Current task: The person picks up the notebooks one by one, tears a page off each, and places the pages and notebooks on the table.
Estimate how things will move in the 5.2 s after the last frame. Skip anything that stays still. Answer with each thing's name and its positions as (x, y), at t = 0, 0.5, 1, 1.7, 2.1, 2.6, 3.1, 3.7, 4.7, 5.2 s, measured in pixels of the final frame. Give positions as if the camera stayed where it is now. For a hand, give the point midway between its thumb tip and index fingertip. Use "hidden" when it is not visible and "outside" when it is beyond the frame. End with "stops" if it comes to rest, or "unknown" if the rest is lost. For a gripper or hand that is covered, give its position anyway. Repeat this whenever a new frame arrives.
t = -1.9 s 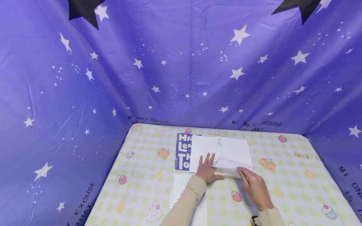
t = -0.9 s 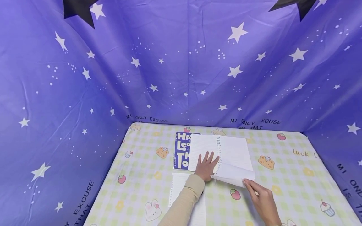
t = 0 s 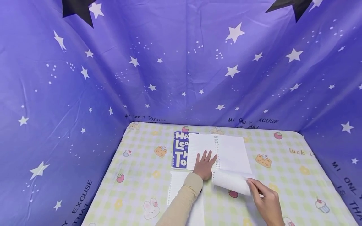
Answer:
white notebook page: (232, 180) (233, 181) (236, 195) (238, 187) (237, 185) (236, 187) (238, 188) (239, 200) stops
left hand: (220, 163) (220, 164) (222, 165) (224, 164) (224, 176) (225, 178) (226, 176) (226, 186) (223, 185) (212, 170)
right hand: (254, 183) (258, 182) (261, 180) (260, 173) (258, 173) (256, 172) (256, 170) (252, 179) (250, 182) (241, 174)

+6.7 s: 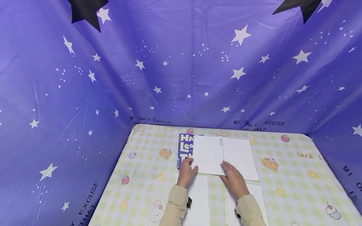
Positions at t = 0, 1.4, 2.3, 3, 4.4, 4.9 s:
lavender spiral notebook: (223, 156) (224, 156) (228, 157) (232, 157) (235, 152) (237, 152)
left hand: (200, 164) (202, 158) (215, 153) (227, 152) (237, 166) (239, 168)
right hand: (226, 171) (224, 170) (221, 166) (228, 159) (249, 161) (254, 164)

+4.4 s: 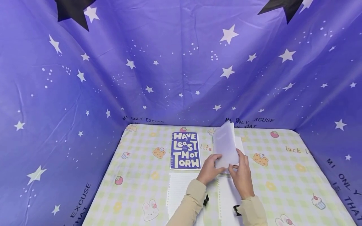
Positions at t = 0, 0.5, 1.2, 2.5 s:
left hand: (229, 162) (231, 164) (232, 167) (232, 170)
right hand: (240, 158) (245, 160) (250, 164) (253, 171)

